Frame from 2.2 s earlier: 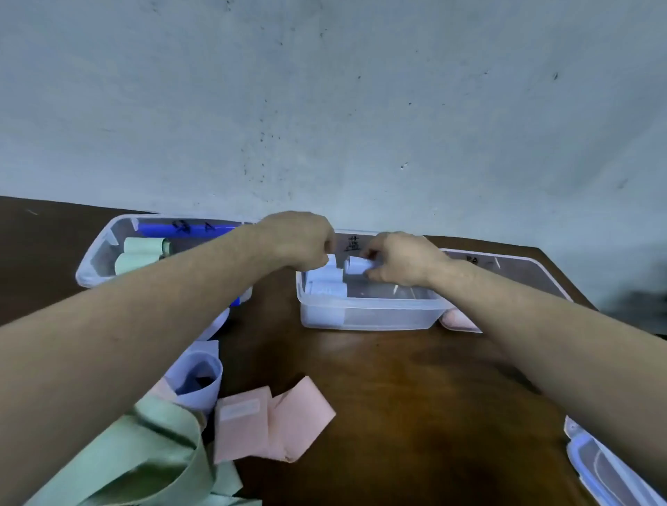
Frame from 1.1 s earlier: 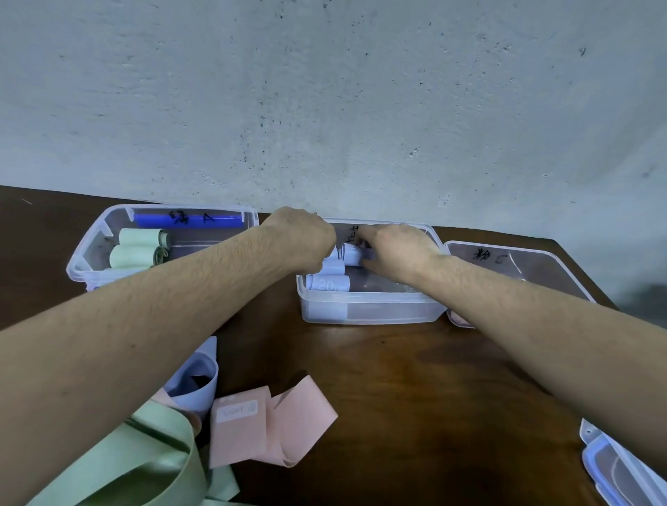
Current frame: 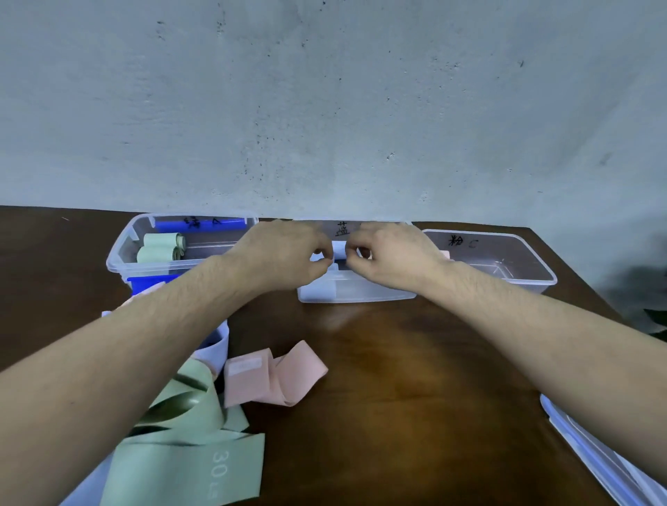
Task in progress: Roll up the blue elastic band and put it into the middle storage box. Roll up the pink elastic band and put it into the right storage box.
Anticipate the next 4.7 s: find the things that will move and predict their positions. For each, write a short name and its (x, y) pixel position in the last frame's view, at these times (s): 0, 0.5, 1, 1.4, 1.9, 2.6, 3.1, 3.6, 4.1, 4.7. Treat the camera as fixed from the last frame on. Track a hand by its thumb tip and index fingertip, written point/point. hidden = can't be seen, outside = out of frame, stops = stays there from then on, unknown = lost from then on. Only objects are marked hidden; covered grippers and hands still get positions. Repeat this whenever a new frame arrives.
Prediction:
pink elastic band: (273, 378) (298, 373) (330, 399) (412, 392) (486, 411) (464, 437) (469, 447) (500, 465) (494, 466) (494, 475)
left hand: (332, 252)/(335, 255) (296, 381)/(290, 361) (317, 400)/(320, 373) (366, 362)/(371, 362) (436, 439)/(457, 423) (445, 375)/(455, 337) (438, 408)/(453, 392) outside outside outside
right hand: (350, 249)/(357, 260) (316, 389)/(299, 351) (347, 402)/(327, 362) (439, 390)/(428, 411) (514, 410)/(486, 399) outside/(483, 484) outside/(504, 492) outside outside outside

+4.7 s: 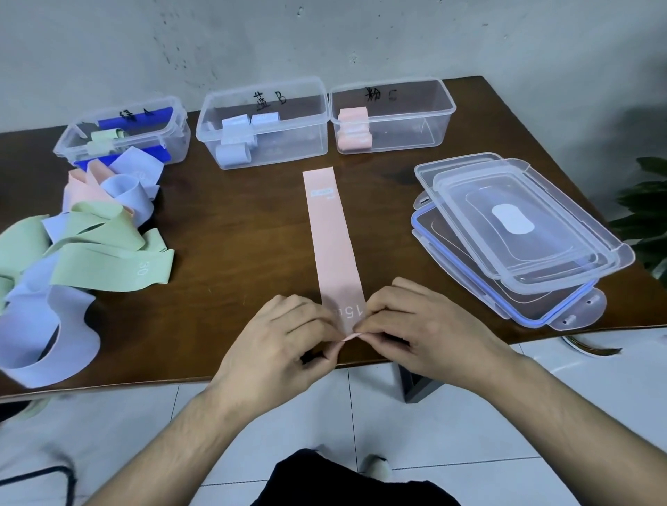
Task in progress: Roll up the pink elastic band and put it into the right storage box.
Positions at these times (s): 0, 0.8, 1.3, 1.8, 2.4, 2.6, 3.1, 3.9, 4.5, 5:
pink elastic band: (333, 252) (330, 253) (330, 254) (331, 250) (329, 252) (328, 251) (328, 249) (326, 245) stops
left hand: (340, 339)/(336, 338) (340, 339)/(343, 333) (344, 337)/(342, 331) (339, 324)/(342, 322) (339, 326)/(343, 322) (337, 323)/(342, 316) (338, 322)/(343, 314) (332, 318)/(340, 306) (326, 311)/(338, 292) (328, 306)/(338, 293)
right hand: (363, 327)/(361, 326) (360, 334)/(348, 322) (359, 329)/(349, 321) (356, 324)/(349, 321) (357, 326)/(351, 324) (355, 322)/(351, 321) (356, 325)/(346, 315) (357, 312)/(348, 307) (355, 303)/(346, 298) (354, 303)/(343, 295)

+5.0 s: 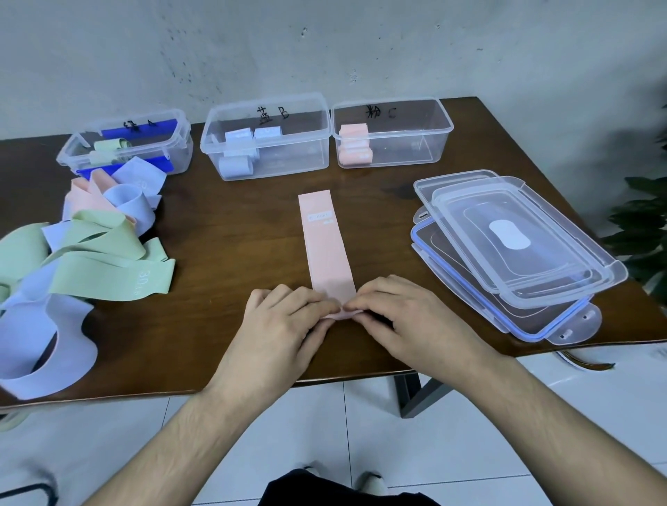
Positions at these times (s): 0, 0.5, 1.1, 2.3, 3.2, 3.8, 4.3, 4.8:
pink elastic band: (326, 256) (329, 270) (329, 268) (328, 260) (328, 257) (328, 254) (329, 271) (328, 267)
left hand: (330, 319)/(340, 306) (327, 330)/(337, 324) (327, 330)/(336, 321) (329, 321)/(338, 311) (326, 307)/(335, 295) (327, 305)/(334, 289) (332, 322)/(340, 313) (329, 324)/(331, 299)
right hand: (355, 316)/(344, 308) (358, 337)/(340, 319) (354, 332)/(338, 320) (351, 315)/(340, 309) (350, 311)/(337, 294) (344, 302)/(333, 287) (342, 316)/(333, 306) (343, 309)/(334, 300)

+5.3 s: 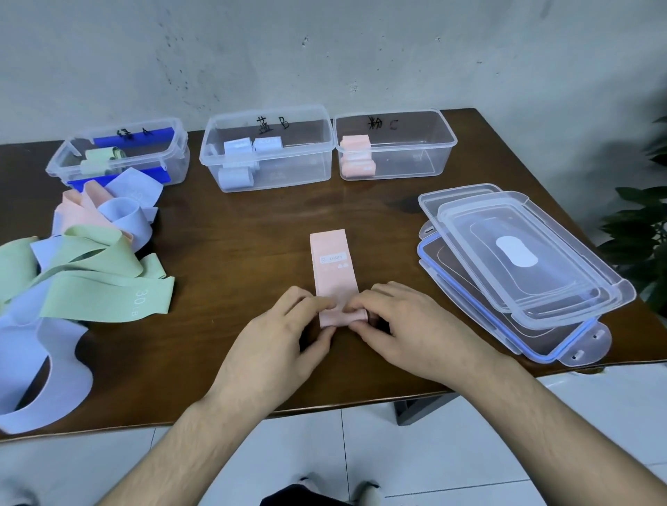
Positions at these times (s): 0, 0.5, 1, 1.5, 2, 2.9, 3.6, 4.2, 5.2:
pink elastic band: (336, 282) (334, 277) (333, 275) (339, 295) (342, 311) (340, 304) (339, 296) (343, 333) (343, 322)
left hand: (334, 333)/(337, 308) (330, 317)/(336, 301) (329, 319)/(335, 296) (336, 340)/(344, 318) (337, 346)/(346, 327) (334, 340)/(341, 318) (333, 326)/(337, 302) (334, 357)/(342, 337) (332, 335)/(340, 316)
right hand: (349, 322)/(341, 313) (346, 316)/(337, 300) (344, 312)/(333, 285) (352, 329)/(343, 317) (355, 350)/(339, 318) (353, 322)/(342, 310) (349, 314)/(337, 297) (353, 346)/(342, 336) (353, 332)/(341, 316)

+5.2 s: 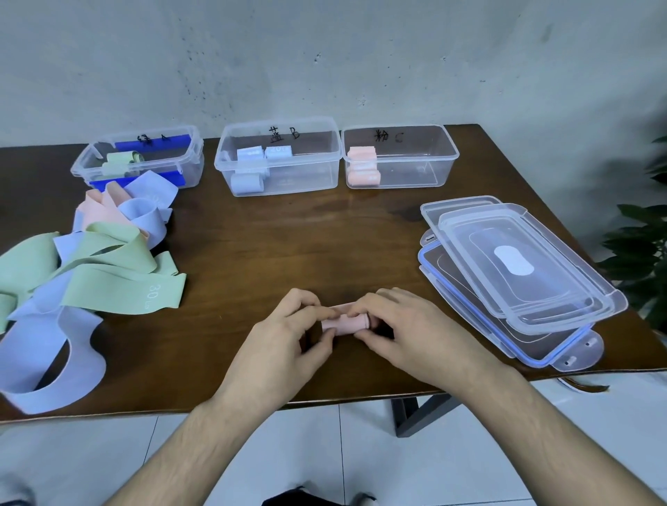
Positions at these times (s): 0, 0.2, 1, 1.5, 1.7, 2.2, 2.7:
pink elastic band: (345, 321) (345, 319) (344, 301) (364, 253) (361, 235) (361, 188) (359, 145)
left hand: (334, 333)/(342, 316) (334, 340)/(343, 320) (330, 311)/(341, 284) (354, 265)/(345, 240) (363, 239)/(352, 219) (364, 201)/(363, 174) (366, 147)/(355, 125)
right hand: (354, 331)/(343, 316) (352, 321)/(345, 313) (352, 305)/(338, 290) (359, 275)/(378, 258) (351, 263)/(372, 241) (351, 222)/(358, 160) (350, 163)/(361, 132)

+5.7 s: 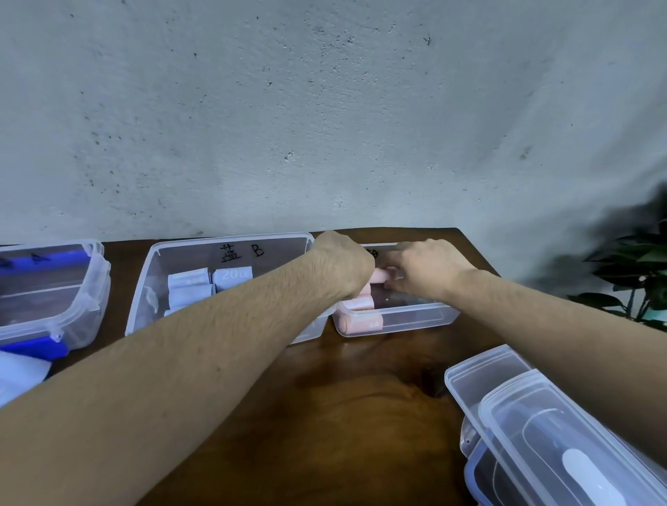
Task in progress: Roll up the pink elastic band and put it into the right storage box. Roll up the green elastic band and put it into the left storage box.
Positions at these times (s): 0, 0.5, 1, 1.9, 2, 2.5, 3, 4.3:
right hand: (378, 278)/(376, 266) (390, 267)/(391, 256) (389, 315)/(377, 305) outside/(262, 499) outside/(233, 494) outside/(109, 499) outside/(84, 479) (367, 378)/(354, 363)

